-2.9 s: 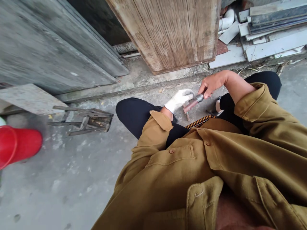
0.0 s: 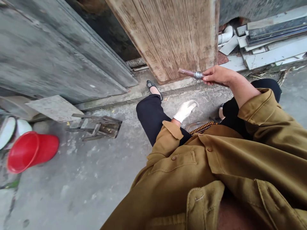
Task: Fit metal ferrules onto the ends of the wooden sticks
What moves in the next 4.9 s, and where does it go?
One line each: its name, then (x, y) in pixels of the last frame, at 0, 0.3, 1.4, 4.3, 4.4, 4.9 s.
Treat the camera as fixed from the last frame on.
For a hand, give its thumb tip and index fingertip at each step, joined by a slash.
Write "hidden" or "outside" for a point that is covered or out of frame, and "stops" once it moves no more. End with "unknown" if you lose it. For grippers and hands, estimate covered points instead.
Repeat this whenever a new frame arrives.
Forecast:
straight reddish wooden stick with metal band: (198, 75) (202, 88) (204, 110) (191, 75) (190, 75) (194, 66)
curved wooden stick with metal band: (193, 109) (196, 114) (193, 104) (196, 99) (195, 99) (189, 100)
left hand: (196, 103)/(196, 107) (198, 107)/(199, 109) (187, 97)/(189, 102) (200, 98)/(196, 94) (200, 98)/(194, 94) (187, 95)/(183, 92)
right hand: (198, 81)/(201, 85) (208, 92)/(208, 92) (210, 110)/(210, 109) (196, 81)/(189, 85) (195, 82)/(188, 85) (192, 68)/(194, 72)

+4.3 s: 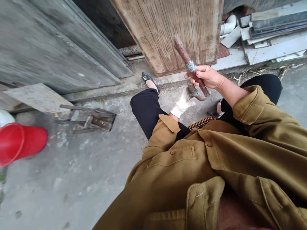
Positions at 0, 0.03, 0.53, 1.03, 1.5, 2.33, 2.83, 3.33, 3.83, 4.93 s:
straight reddish wooden stick with metal band: (191, 66) (190, 66) (194, 57) (186, 86) (185, 79) (199, 107) (197, 83) (193, 70) (200, 103) (194, 87)
curved wooden stick with metal band: (195, 93) (194, 94) (187, 95) (188, 92) (188, 90) (187, 97) (198, 103) (189, 104) (186, 100) (188, 104)
left hand: (199, 93)/(194, 88) (198, 93)/(193, 88) (186, 89)/(181, 85) unknown
right hand: (196, 74)/(188, 77) (196, 75)/(188, 78) (192, 59)/(194, 64) (192, 90)/(190, 93) (192, 82)/(188, 88) (204, 108)/(208, 104) (199, 86)/(203, 85) (190, 77)/(197, 80) (203, 103)/(206, 102) (195, 92)/(201, 93)

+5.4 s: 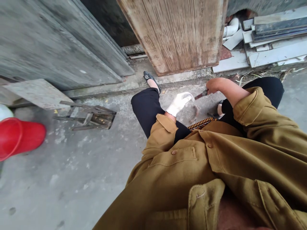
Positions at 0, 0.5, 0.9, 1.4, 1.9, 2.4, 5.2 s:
straight reddish wooden stick with metal band: (205, 93) (206, 56) (202, 103) (203, 68) (196, 103) (203, 88) (202, 105)
curved wooden stick with metal band: (194, 104) (192, 108) (188, 105) (193, 109) (190, 107) (190, 107) hidden
left hand: (196, 97)/(193, 101) (198, 97)/(195, 102) (187, 91)/(186, 96) (199, 100)/(195, 104) (186, 91)/(185, 96) (194, 97)/(193, 101) unknown
right hand: (208, 94)/(209, 93) (206, 63)/(205, 70) (207, 104)/(210, 103) (205, 74)/(206, 77) (199, 106)/(204, 102) (207, 90)/(208, 89) (208, 102)/(210, 103)

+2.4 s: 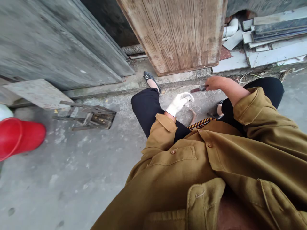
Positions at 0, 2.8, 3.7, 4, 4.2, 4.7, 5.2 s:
straight reddish wooden stick with metal band: (202, 88) (202, 105) (204, 105) (202, 85) (202, 65) (202, 105) (204, 65)
curved wooden stick with metal band: (190, 107) hidden (191, 106) (193, 104) (192, 104) (185, 98) (192, 104)
right hand: (207, 90)/(208, 90) (208, 102)/(210, 103) (209, 106)/(210, 105) (206, 91)/(207, 91) (203, 71)/(205, 74) (206, 104)/(208, 101) (204, 70)/(206, 74)

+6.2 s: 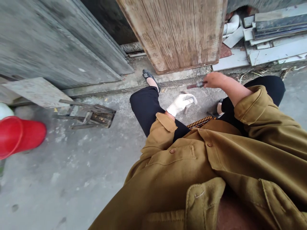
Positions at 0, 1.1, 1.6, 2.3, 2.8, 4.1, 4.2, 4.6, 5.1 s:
straight reddish wooden stick with metal band: (200, 84) (202, 106) (207, 52) (199, 89) (201, 73) (200, 97) (200, 71) (200, 81) (194, 83)
left hand: (197, 100)/(195, 103) (194, 97)/(191, 101) (197, 97)/(195, 103) (189, 89)/(187, 96) (195, 100)/(194, 106) (187, 91)/(186, 98) (191, 94)/(190, 100) (194, 100)/(192, 106) (186, 89)/(185, 97)
right hand: (205, 87)/(205, 87) (208, 105)/(208, 107) (208, 61)/(212, 64) (202, 96)/(204, 94) (206, 79)/(207, 78) (203, 104)/(207, 101) (198, 80)/(203, 83) (205, 85)/(206, 84) (196, 91)/(200, 90)

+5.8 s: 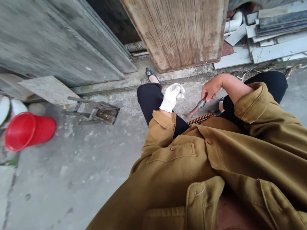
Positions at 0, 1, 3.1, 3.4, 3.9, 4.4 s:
straight reddish wooden stick with metal band: (201, 103) (199, 75) (191, 69) (205, 44) (213, 35) (188, 79)
curved wooden stick with metal band: (182, 97) (196, 104) hidden (192, 92) (184, 93) (193, 96)
left hand: (182, 82)/(182, 91) (201, 97)/(196, 102) unknown
right hand: (209, 101)/(209, 103) (200, 82)/(202, 83) (195, 79)/(189, 76) (203, 60)/(199, 56) (214, 55)/(205, 47) (189, 85)/(193, 85)

